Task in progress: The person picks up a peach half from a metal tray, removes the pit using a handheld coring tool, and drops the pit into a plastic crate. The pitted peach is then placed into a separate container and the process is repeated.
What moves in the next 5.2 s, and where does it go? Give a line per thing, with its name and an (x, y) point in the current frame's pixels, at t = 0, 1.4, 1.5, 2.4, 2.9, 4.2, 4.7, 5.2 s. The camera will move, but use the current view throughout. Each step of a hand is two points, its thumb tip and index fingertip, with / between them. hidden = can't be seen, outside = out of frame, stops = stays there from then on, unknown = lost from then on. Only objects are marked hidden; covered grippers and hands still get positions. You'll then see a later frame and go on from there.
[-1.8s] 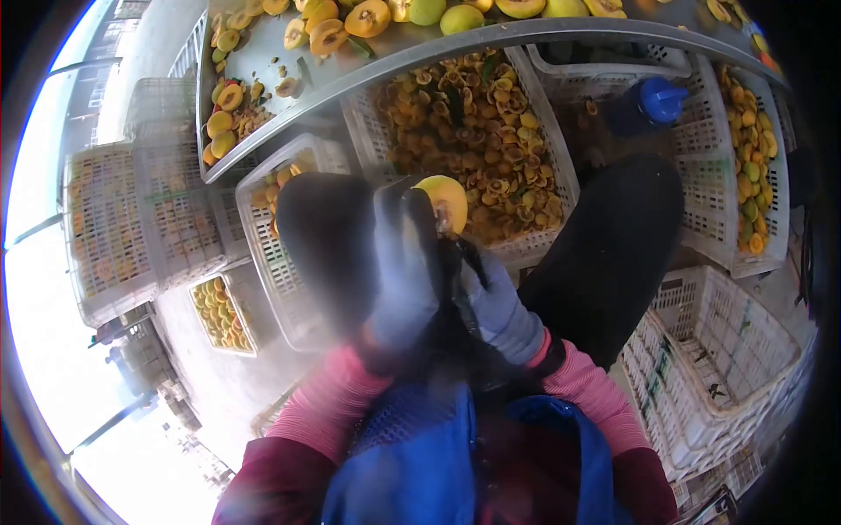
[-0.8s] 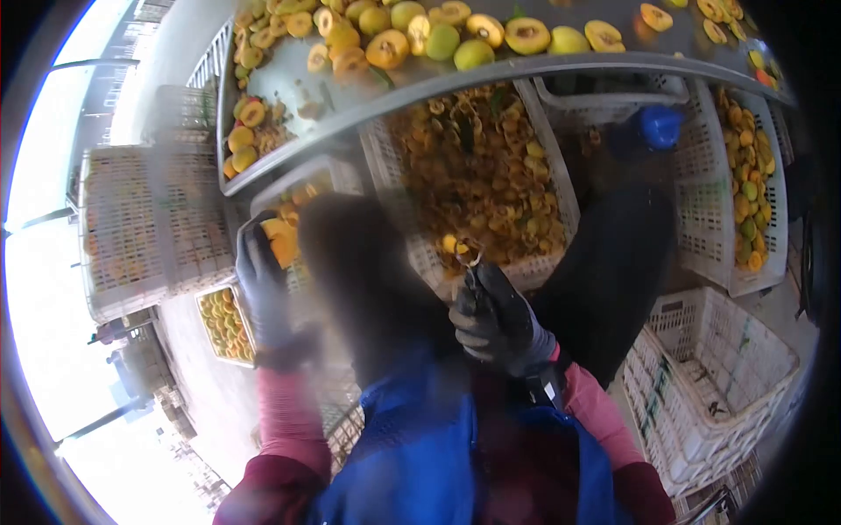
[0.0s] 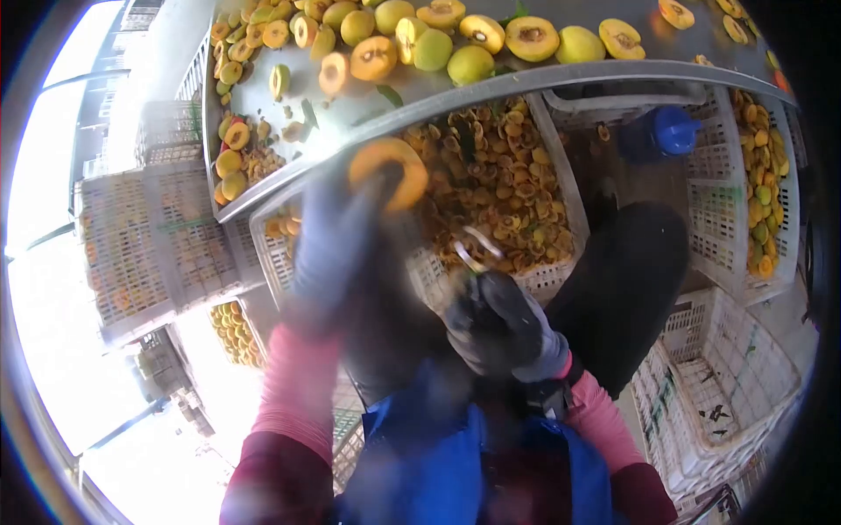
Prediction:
metal coring tool with black handle: (473, 266) (465, 318) (465, 316) (456, 334) (467, 336) (460, 306) (470, 317) (462, 316)
orange peach half: (389, 172) (470, 296) (469, 294) (462, 309) (355, 318) hidden hidden hidden
orange peach half: (373, 58) (373, 58) (373, 58) (373, 58) (373, 58) (448, 261) (463, 290) (469, 288)
left hand: (387, 173)/(387, 145) (456, 279)/(465, 256) (453, 280)/(462, 259) (450, 295)/(466, 277) (344, 309)/(347, 286) (423, 261)/(424, 235) (440, 284)/(438, 259) (447, 284)/(450, 254)
right hand: (484, 270)/(462, 301) (468, 325)/(457, 312) (469, 321)/(456, 310) (475, 332)/(458, 362) (483, 313)/(460, 355) (450, 320)/(459, 285) (456, 334)/(465, 303) (466, 331)/(460, 308)

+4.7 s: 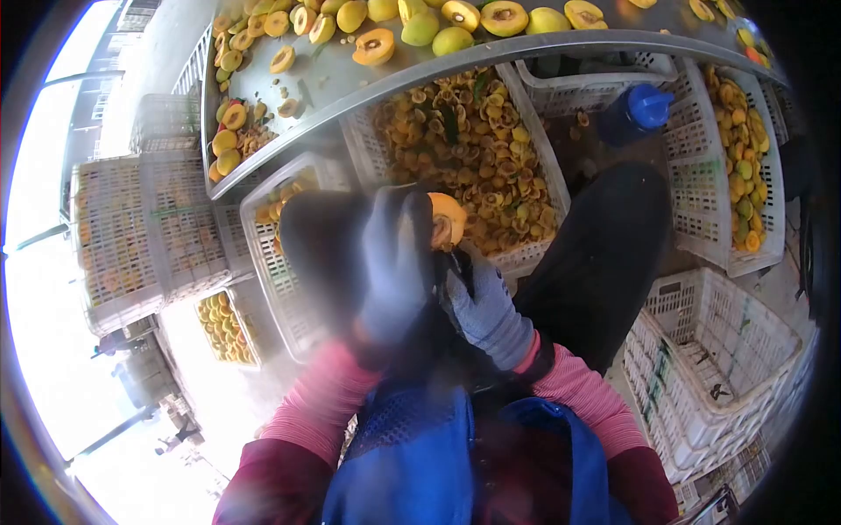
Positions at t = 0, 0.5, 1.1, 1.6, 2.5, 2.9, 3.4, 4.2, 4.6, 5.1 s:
metal coring tool with black handle: (453, 260) (446, 265) (456, 254) (460, 209) (462, 242) (463, 250) (458, 251) (442, 273) (440, 298) (421, 254)
orange peach half: (444, 219) (452, 231) (276, 236) hidden hidden hidden hidden hidden hidden hidden
orange peach half: (373, 47) (373, 47) (373, 47) (387, 39) (465, 200) (462, 211) (462, 223) (432, 235) (334, 230) hidden
left hand: (422, 214)/(420, 194) (430, 230)/(433, 199) (278, 225)/(273, 212) (397, 44)/(381, 26) (442, 183)/(448, 176) (453, 204)/(443, 185) (446, 208)/(448, 188) (403, 204)/(432, 213) (365, 235)/(317, 200) (266, 99)/(266, 95)
right hand: (440, 276)/(449, 248) (450, 277)/(444, 259) (472, 244)/(453, 283) (462, 227)/(451, 254) (455, 255)/(461, 228) (458, 263)/(468, 228) (459, 273)/(451, 264) (451, 257)/(437, 297) (442, 272)/(435, 290) (441, 258)/(429, 292)

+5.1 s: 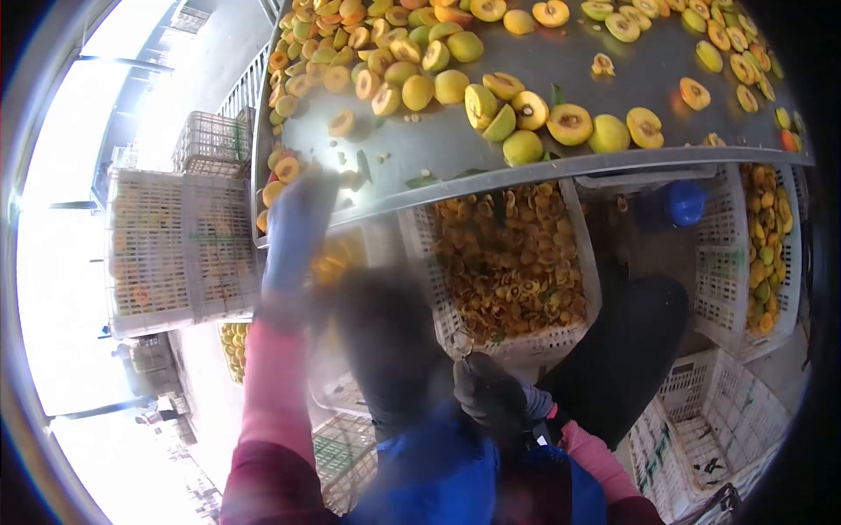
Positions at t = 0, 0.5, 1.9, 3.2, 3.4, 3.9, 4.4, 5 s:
metal coring tool with black handle: (464, 350) (507, 311) (486, 370) (484, 390) (484, 358) (575, 32) outside (454, 44)
pale yellow peach half: (386, 100) (421, 146) (483, 349) (467, 358) (363, 352) hidden hidden hidden
heap of peach halves: hidden hidden hidden hidden hidden (371, 43) (422, 37) (443, 117)
left hand: (334, 189)/(332, 180) (438, 172)/(429, 115) (462, 346)/(465, 323) (446, 332)/(469, 332) (364, 347)/(353, 320) (297, 141)/(290, 128) (339, 43)/(320, 28) (377, 94)/(388, 78)
right hand: (482, 356)/(467, 384) (511, 324)/(493, 341) (479, 383)/(484, 360) (498, 376)/(482, 414) (496, 362)/(481, 389) (576, 49)/(578, 35) outside (463, 57)/(450, 45)

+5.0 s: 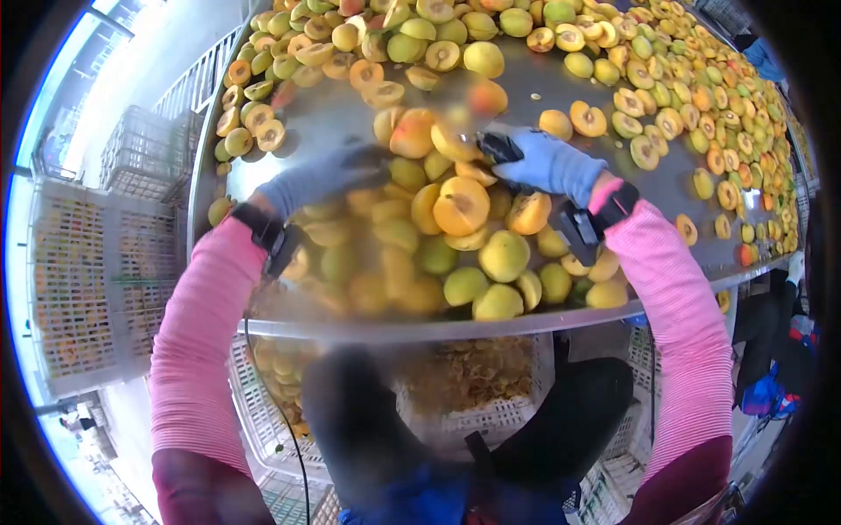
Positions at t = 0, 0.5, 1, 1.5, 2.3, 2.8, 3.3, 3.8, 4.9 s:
metal coring tool with black handle: (489, 144) (663, 322) (466, 485) (469, 500) (462, 479) (482, 519) (478, 449) (506, 432) (477, 467)
yellow peach half: hidden hidden (384, 312) (384, 312) (384, 312) (384, 312) (384, 312) (483, 445) (480, 473)
heap of peach halves: (440, 217) (459, 216) stops
left hand: (375, 179)/(388, 157) (339, 238)/(339, 227) (463, 486)/(464, 462) (457, 503)/(459, 471) (465, 477)/(470, 461) (467, 475)/(469, 456) (358, 395)/(336, 373) (469, 462)/(494, 421) (473, 483)/(471, 455)
right hand: (498, 169)/(481, 141) (631, 369)/(653, 306) (463, 505)/(472, 486) (466, 505)/(475, 490) (463, 485)/(453, 475) (497, 504)/outside (480, 462)/(460, 464) (496, 455)/(482, 439) (480, 482)/(472, 463)

